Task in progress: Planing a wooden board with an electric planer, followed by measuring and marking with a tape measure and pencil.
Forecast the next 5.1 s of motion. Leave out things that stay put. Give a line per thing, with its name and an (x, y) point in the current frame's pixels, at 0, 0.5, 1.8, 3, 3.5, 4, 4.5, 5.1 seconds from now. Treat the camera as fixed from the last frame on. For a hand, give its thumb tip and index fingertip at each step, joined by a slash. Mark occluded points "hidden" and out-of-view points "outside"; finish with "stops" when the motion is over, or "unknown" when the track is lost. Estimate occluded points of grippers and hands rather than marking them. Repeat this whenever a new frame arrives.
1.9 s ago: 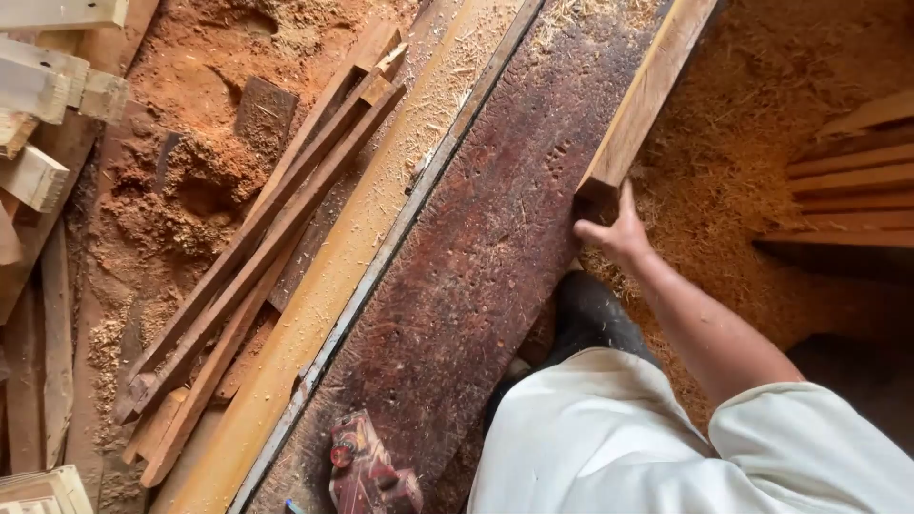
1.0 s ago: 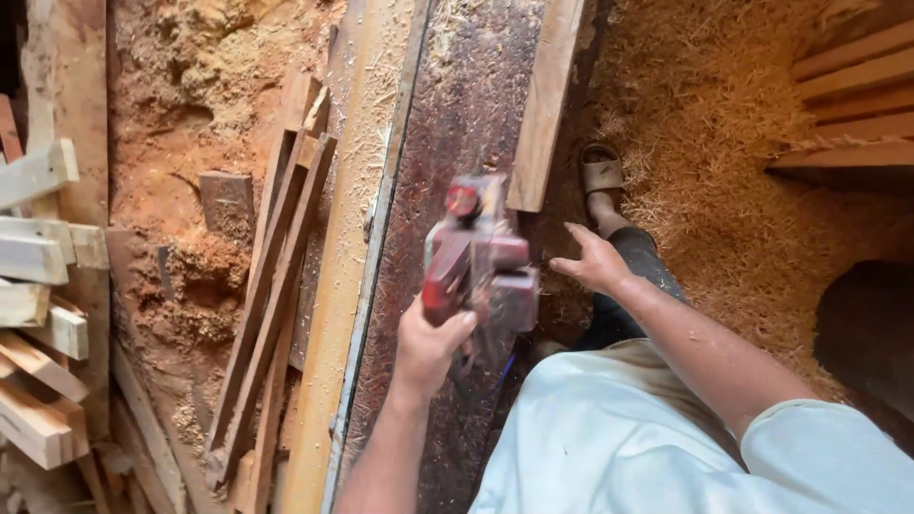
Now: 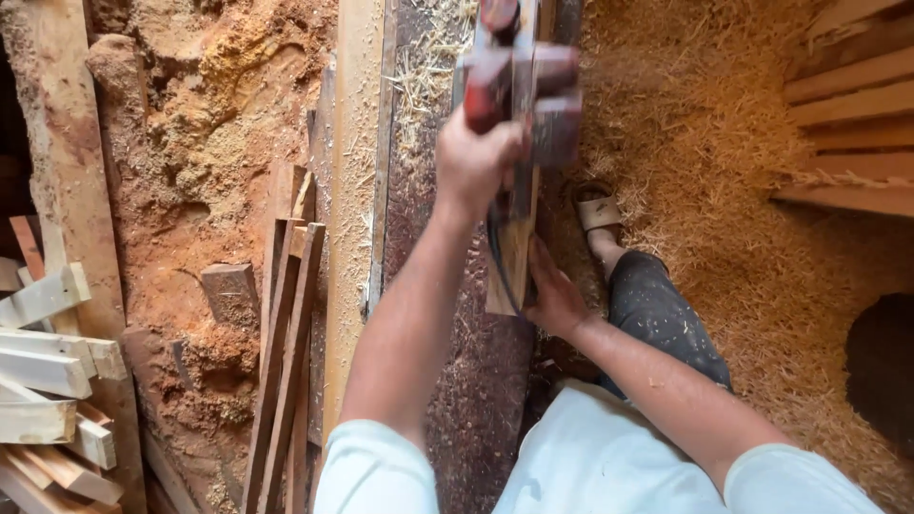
dark red electric planer: (514, 89) (513, 179) (516, 162) outside outside (506, 275) (502, 297) outside
pale yellow wooden board: (514, 200) (529, 79) (532, 47) (522, 129) stops
left hand: (522, 126)/(513, 119) (480, 193)/(508, 226) (484, 167)/(514, 204) outside outside (477, 303)/(502, 322) (475, 350)/(498, 344) outside/(530, 5)
right hand: (510, 299)/(532, 234) (511, 300)/(530, 235) (515, 300)/(533, 237) (649, 262)/(667, 224) (711, 311)/(739, 293) (689, 348)/(721, 334) (700, 345)/(729, 327) (731, 327)/(759, 317)

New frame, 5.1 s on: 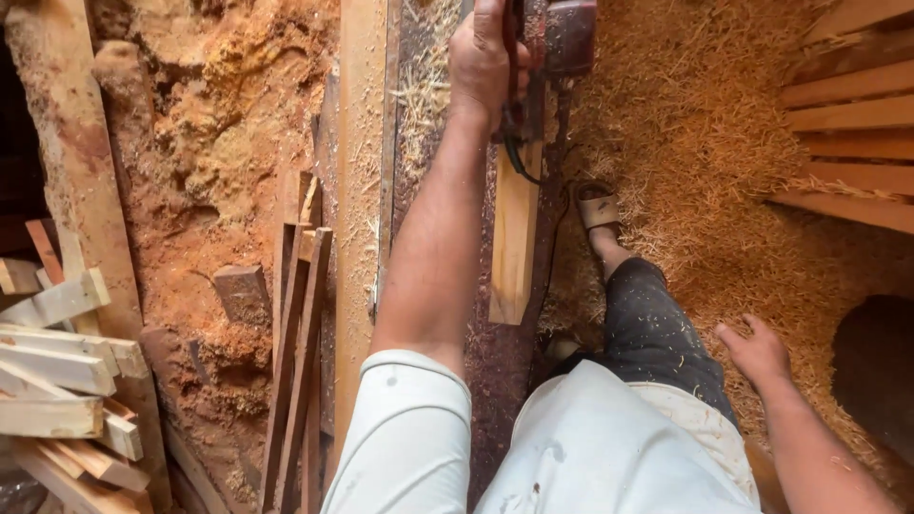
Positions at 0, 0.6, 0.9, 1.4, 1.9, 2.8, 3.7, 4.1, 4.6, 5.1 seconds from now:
dark red electric planer: (543, 40) (502, 295) (495, 371) (503, 244) outside (425, 393) stops
pale yellow wooden board: (517, 186) (517, 186) (517, 186) (517, 186) (517, 186) (491, 178) (486, 251) (473, 264) (379, 400) (417, 361)
left hand: (492, 0)/(522, 41) (476, 328)/(499, 338) (470, 422)/(488, 416) (472, 287)/(494, 288) outside (406, 426)/(429, 439) (416, 432)/(432, 442) (413, 426)/(416, 409) (416, 422)/(419, 402) (413, 388)/(435, 356)
right hand: (717, 327)/(744, 317) (677, 349)/(705, 333) (686, 354)/(715, 338) (690, 316)/(717, 301) (721, 288)/(748, 279) (486, 277)/(533, 231) (532, 329)/(552, 319) (525, 334)/(548, 334) (463, 437)/(442, 348) (518, 380)/(499, 348)

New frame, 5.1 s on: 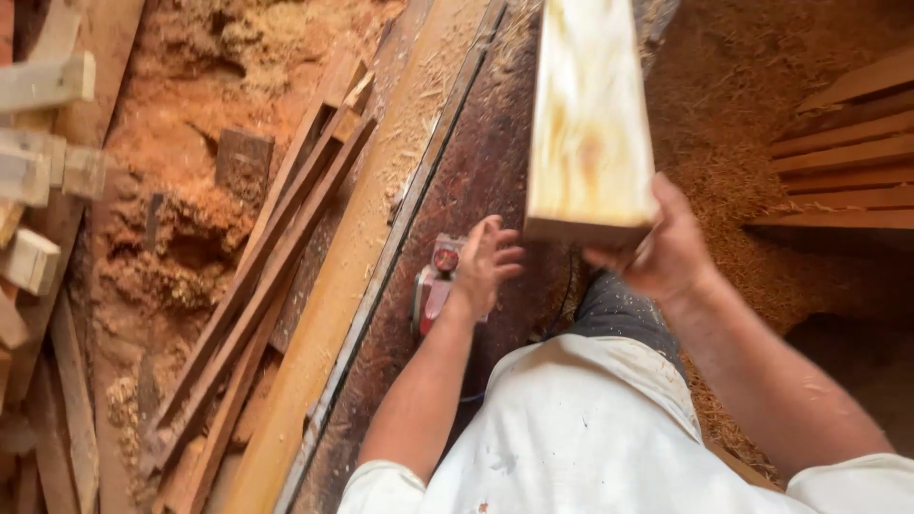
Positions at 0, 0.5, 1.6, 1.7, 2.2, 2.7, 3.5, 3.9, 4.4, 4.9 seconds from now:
dark red electric planer: (437, 286) (437, 286) (516, 221) (538, 218) (549, 204) (632, 22) (538, 236) (565, 163) outside outside
pale yellow wooden board: (588, 114) (596, 112) (579, 110) (577, 107) (576, 98) (569, 152) (578, 96) (611, 55) (614, 61) (619, 30)
left hand: (489, 223)/(498, 219) (560, 286)/(530, 250) (519, 271)/(504, 258) (538, 270)/(522, 258) (550, 252)/(540, 239) (635, 41)/(622, 39) (545, 285)/(534, 277) (570, 208)/(559, 197) outside outside
right hand: (649, 184)/(609, 182) (526, 296)/(561, 240) (530, 214)/(572, 161) (531, 213)/(566, 165) (543, 207)/(563, 171) (552, 201)/(572, 166) (557, 193)/(566, 170) (553, 198)/(582, 146) (558, 187)/(577, 199) (554, 186)/(575, 199)

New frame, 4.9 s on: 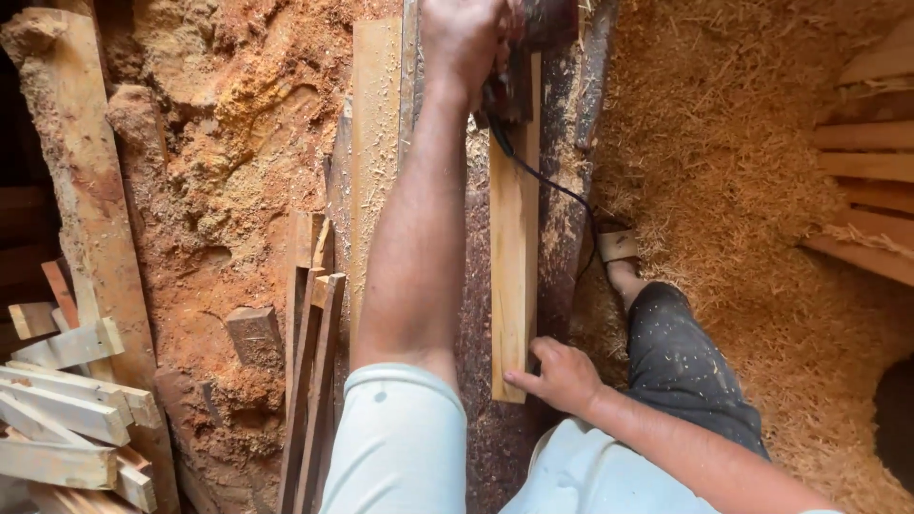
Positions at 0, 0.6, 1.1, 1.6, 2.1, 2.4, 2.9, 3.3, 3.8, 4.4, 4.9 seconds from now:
dark red electric planer: (526, 29) (504, 389) (499, 488) (498, 287) (473, 41) (400, 369) (423, 501) (426, 485) (425, 486) outside outside
pale yellow wooden board: (514, 214) (509, 236) (509, 236) (509, 236) (509, 236) (509, 236) (499, 296) (521, 254) (518, 358) (476, 476) (505, 482)
left hand: (499, 9)/(502, 32) (514, 379)/(503, 364) outside/(493, 505) (511, 308)/(497, 297) (467, 47)/(464, 27) (416, 381)/(419, 358) outside/(444, 512) (452, 509)/(446, 499) (456, 505)/(448, 493) (451, 512)/(445, 506) outside/(402, 486)
right hand: (507, 374)/(539, 366) (533, 425)/(559, 405) (560, 460)/(583, 451) (572, 414)/(589, 405) (596, 386)/(606, 381) (557, 368)/(569, 329) (503, 421)/(527, 365) (561, 359)/(584, 345) (562, 436)/(566, 424) outside outside

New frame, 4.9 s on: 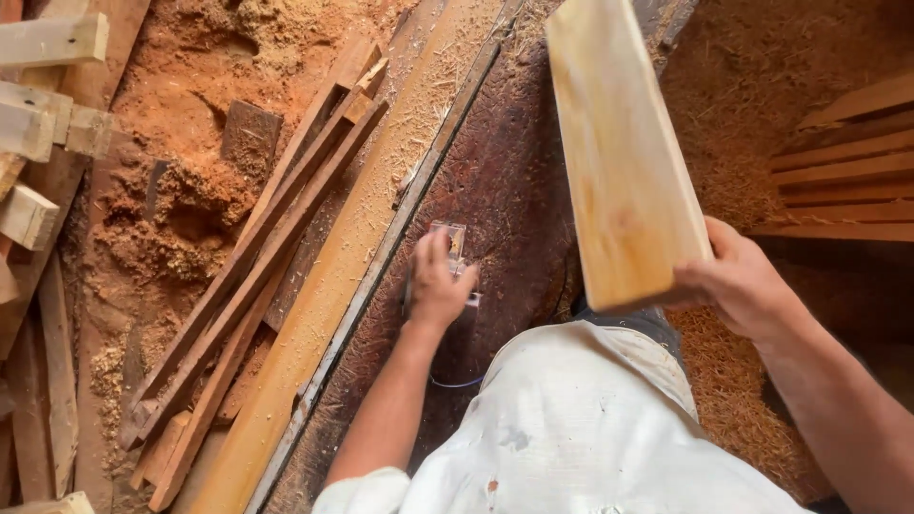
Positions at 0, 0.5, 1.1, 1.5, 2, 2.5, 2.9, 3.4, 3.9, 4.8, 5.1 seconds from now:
dark red electric planer: (448, 268) (448, 268) (448, 268) (448, 268) (451, 281) (448, 267) (479, 225) (592, 179) (619, 116) outside (668, 50)
pale yellow wooden board: (623, 154) (725, 204) (602, 142) (623, 84) (603, 89) (598, 102) (595, 90) (593, 99) (593, 86) (575, 149) (602, 54)
left hand: (479, 268)/(449, 226) (661, 229)/(650, 174) (564, 139)/(569, 142) (397, 286)/(395, 282) (433, 321)/(421, 316) (437, 324)/(431, 320) (465, 290)/(458, 283) (547, 283)/(535, 274) (564, 234)/(554, 227) (639, 30)/(623, 33) (597, 177)/(582, 175)
right hand: (676, 270)/(667, 226) (892, 335)/(896, 279) (620, 228)/(610, 212) (730, 127)/(631, 98) (649, 138)/(603, 116) (543, 235)/(584, 196) (545, 196)/(596, 145) (548, 222)/(586, 160) (546, 231)/(575, 170) (549, 227)/(584, 164) (552, 221)/(573, 168)

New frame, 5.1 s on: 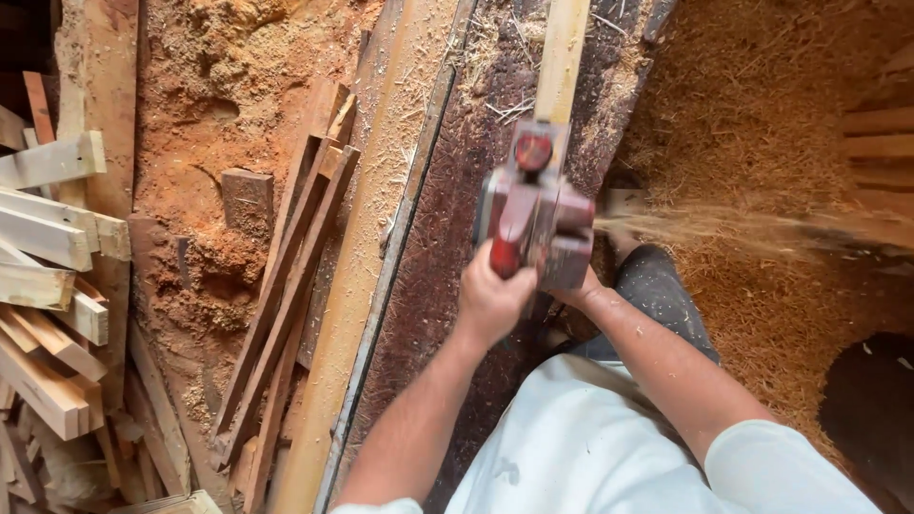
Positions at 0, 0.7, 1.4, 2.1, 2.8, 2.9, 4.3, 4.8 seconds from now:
dark red electric planer: (533, 211) (533, 178) outside (407, 370) (420, 375) (419, 377) (400, 377) (429, 346)
pale yellow wooden board: (560, 79) (559, 69) (559, 117) (535, 132) (521, 214) (522, 215) (531, 93) (543, 152)
left hand: (532, 277)/(518, 272) (527, 258)/(517, 252) outside (425, 398)/(422, 391) (425, 399)/(422, 388) (426, 399)/(422, 390) (431, 399)/(429, 388) (459, 384)/(447, 374)
right hand: (532, 269)/(547, 211) (560, 259)/(531, 241) (534, 272)/(563, 215) (512, 277)/(549, 239) (646, 287)/(530, 206) (649, 285)/(531, 207) (503, 278)/(555, 230) (513, 287)/(548, 210)

